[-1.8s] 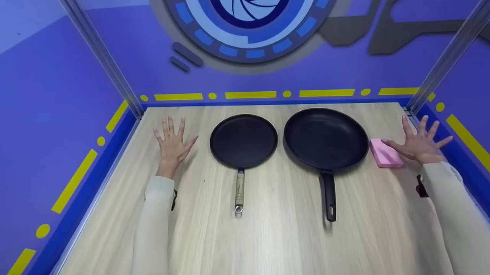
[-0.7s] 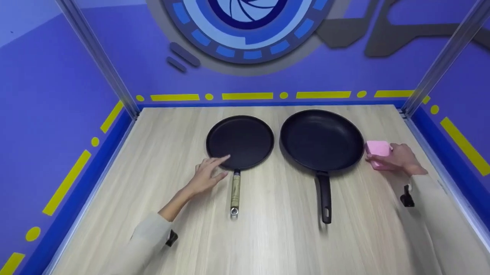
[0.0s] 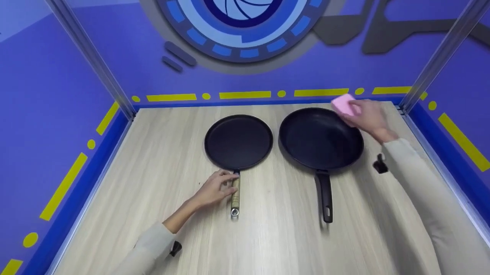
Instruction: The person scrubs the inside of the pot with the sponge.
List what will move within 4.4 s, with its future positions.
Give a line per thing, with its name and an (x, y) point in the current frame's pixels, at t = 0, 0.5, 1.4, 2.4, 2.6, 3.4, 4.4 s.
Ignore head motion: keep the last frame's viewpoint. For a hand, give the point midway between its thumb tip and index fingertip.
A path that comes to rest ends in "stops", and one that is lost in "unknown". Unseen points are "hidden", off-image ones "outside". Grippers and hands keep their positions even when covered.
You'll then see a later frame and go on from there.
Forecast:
pink sponge: (345, 106) (266, 127) (249, 151) (248, 154) (245, 156) (229, 156) (218, 136)
right hand: (347, 113) (270, 133) (258, 154) (257, 154) (255, 158) (237, 162) (219, 146)

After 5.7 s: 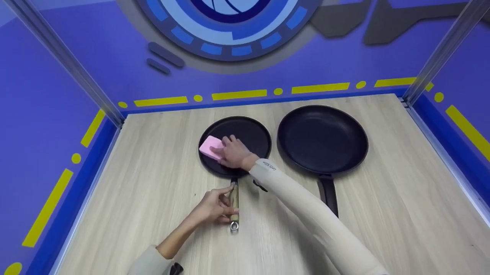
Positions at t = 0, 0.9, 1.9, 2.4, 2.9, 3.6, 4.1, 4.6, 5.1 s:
pink sponge: (213, 148) (216, 151) (230, 139) (220, 153) (242, 128) (221, 161) (234, 149) (245, 138) (232, 163)
right hand: (218, 157) (221, 159) (233, 149) (227, 161) (246, 139) (230, 171) unknown

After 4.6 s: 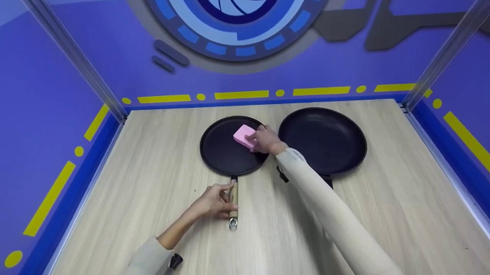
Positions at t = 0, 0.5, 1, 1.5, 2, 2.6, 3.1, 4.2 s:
pink sponge: (247, 137) (233, 161) (240, 154) (247, 137) (242, 153) (222, 144) (246, 127) (249, 146)
right hand: (251, 147) (242, 167) (248, 157) (255, 144) (248, 162) (230, 153) (251, 139) (249, 160)

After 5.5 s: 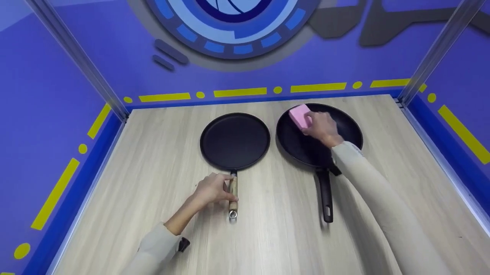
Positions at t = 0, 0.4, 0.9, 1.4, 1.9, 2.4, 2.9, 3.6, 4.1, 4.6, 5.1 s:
pink sponge: (302, 118) (306, 130) (305, 130) (304, 133) (302, 130) (314, 115) (337, 119) (353, 147) (330, 156) (301, 147) (296, 130)
left hand: (240, 188) (268, 165) (324, 196) (331, 193) stops
right hand: (306, 128) (309, 136) (313, 142) (312, 145) (307, 138) (318, 127) (339, 128) (354, 151) (328, 156) (305, 147) (299, 134)

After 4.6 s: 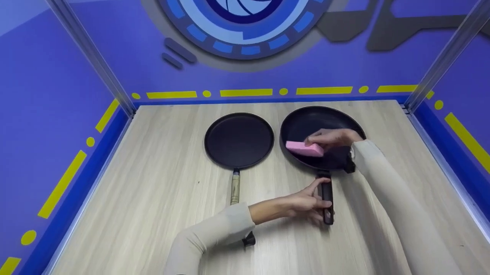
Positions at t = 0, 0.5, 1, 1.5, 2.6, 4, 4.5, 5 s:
pink sponge: (305, 149) (301, 132) (307, 127) (301, 146) (305, 144) (306, 152) (313, 139) (327, 134)
right hand: (308, 149) (303, 136) (309, 136) (306, 154) (310, 150) (314, 159) (319, 148) (332, 145)

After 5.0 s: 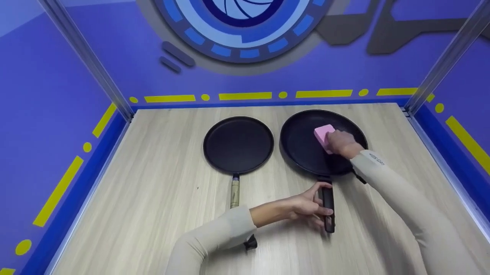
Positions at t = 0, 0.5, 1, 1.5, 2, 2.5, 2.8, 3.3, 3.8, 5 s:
pink sponge: (327, 138) (310, 156) (334, 136) (323, 156) (320, 157) (332, 148) (314, 156) (298, 141) (315, 120) hidden
right hand: (333, 149) (319, 164) (340, 143) (331, 160) (332, 161) (339, 156) (318, 163) (304, 148) (321, 127) (362, 150)

